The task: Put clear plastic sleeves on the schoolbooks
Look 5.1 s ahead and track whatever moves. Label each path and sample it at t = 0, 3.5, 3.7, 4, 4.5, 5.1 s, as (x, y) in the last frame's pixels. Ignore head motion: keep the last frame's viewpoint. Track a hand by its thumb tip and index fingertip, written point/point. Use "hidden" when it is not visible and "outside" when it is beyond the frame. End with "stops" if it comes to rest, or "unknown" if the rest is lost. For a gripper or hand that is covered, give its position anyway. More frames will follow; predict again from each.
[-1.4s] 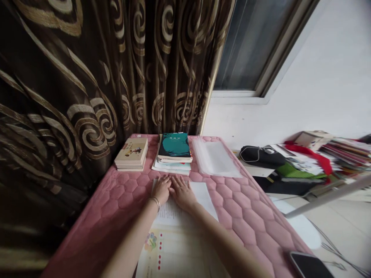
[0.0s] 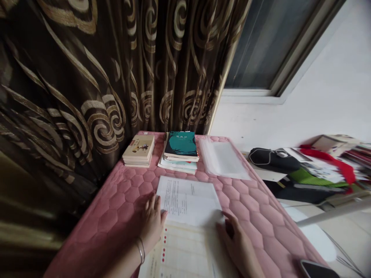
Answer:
blue math textbook in clear plastic sleeve: (188, 226) (199, 221) (176, 216) (171, 213) stops
left hand: (163, 211)/(161, 198) (179, 210)/(184, 201) (162, 191)/(177, 193) (146, 186)/(162, 192) (159, 215)/(157, 196) (172, 259)/(174, 253)
right hand: (221, 224)/(220, 214) (278, 226)/(240, 210) (189, 225)/(183, 205) (171, 232)/(169, 210) (162, 229)/(162, 205) (172, 261)/(169, 228)

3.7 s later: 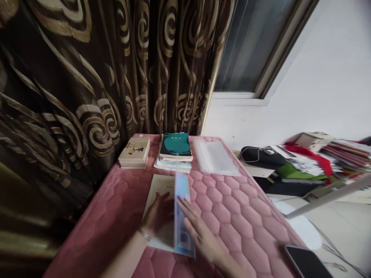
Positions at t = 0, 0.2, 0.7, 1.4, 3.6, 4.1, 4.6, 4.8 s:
blue math textbook in clear plastic sleeve: (172, 213) (167, 211) (167, 210) (168, 211) (171, 208) (175, 206) (173, 207) (169, 206)
left hand: (158, 190)/(173, 192) (143, 186)/(158, 191) (156, 213)/(153, 195) (168, 254)/(171, 249) unknown
right hand: (184, 220)/(178, 203) (167, 229)/(165, 209) (159, 227)/(158, 204) (169, 256)/(166, 225) (176, 197)/(181, 185) (177, 164)/(180, 158) (176, 168)/(180, 161) (177, 173)/(180, 165)

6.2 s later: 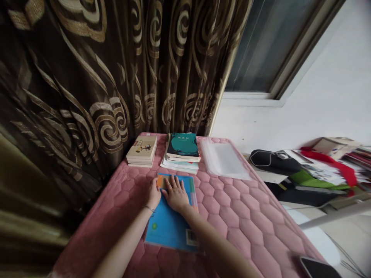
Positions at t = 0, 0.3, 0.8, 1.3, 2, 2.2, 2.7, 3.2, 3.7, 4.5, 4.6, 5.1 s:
blue math textbook in clear plastic sleeve: (174, 212) (174, 210) (173, 209) (179, 208) (188, 209) stops
right hand: (162, 190)/(166, 179) (171, 219)/(171, 200) (186, 212)/(190, 201) (201, 194)/(199, 189) (192, 209)/(194, 194) (198, 210)/(195, 195) (201, 191)/(200, 181) (170, 204)/(164, 191) (168, 189)/(167, 179) (193, 186)/(201, 178) (195, 187)/(202, 178) (186, 230)/(185, 212)

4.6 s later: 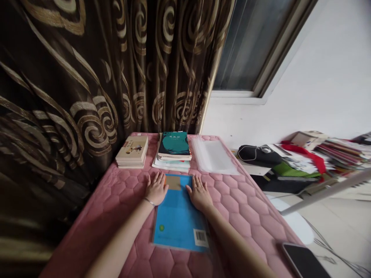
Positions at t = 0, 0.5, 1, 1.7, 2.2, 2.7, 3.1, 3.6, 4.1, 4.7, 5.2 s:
blue math textbook in clear plastic sleeve: (179, 209) (181, 209) (180, 208) (178, 208) (170, 190) (179, 204) (180, 204) (182, 201) (182, 197) stops
left hand: (167, 184)/(166, 174) (169, 234)/(178, 213) (159, 229)/(157, 211) (166, 218)/(159, 219) (179, 201)/(184, 199) (181, 201)/(180, 205) (159, 187)/(157, 193) (163, 186)/(159, 187) (164, 184)/(161, 184) (181, 200)/(182, 186) (168, 214)/(175, 203)
right hand: (186, 185)/(194, 176) (178, 230)/(177, 211) (202, 235)/(200, 216) (206, 235)/(193, 221) (199, 176)/(175, 177) (195, 195)/(195, 200) (198, 193)/(195, 199) (203, 192)/(199, 192) (203, 192)/(198, 182) (182, 197)/(182, 186) (194, 208)/(188, 199)

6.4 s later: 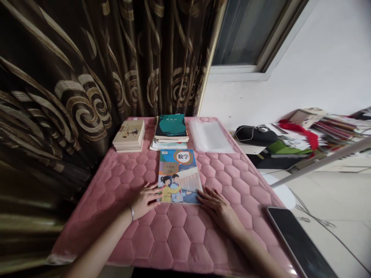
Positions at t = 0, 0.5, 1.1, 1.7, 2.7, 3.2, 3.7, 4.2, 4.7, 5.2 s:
blue math textbook in clear plastic sleeve: (179, 175) (178, 175) (180, 174) (178, 175) (179, 175) (179, 175) (167, 183) (179, 169) stops
left hand: (158, 202)/(164, 197) (156, 201)/(164, 195) (156, 201)/(162, 196) (166, 204)/(173, 199) (157, 199)/(161, 197) (159, 189)/(158, 187) (142, 170)/(141, 168) (162, 153)/(161, 151) (159, 183)/(160, 178) (152, 185)/(156, 178)
right hand: (202, 204)/(195, 197) (205, 204)/(197, 197) (205, 205)/(200, 194) (191, 206)/(190, 194) (203, 203)/(199, 195) (186, 159)/(185, 153) unknown

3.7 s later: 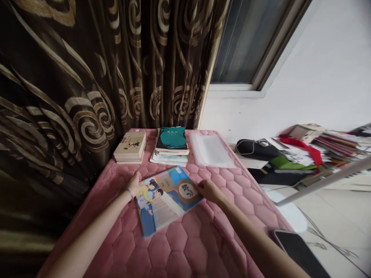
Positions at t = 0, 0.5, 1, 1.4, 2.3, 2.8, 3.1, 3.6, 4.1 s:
blue math textbook in clear plastic sleeve: (168, 198) (180, 184) stops
left hand: (142, 183)/(141, 181) (163, 166)/(162, 164) (159, 198)/(160, 193) (151, 200)/(156, 192) (175, 202)/(179, 204) (153, 199)/(158, 199) (151, 199)/(157, 196) (155, 200)/(162, 198) (176, 201)/(181, 201)

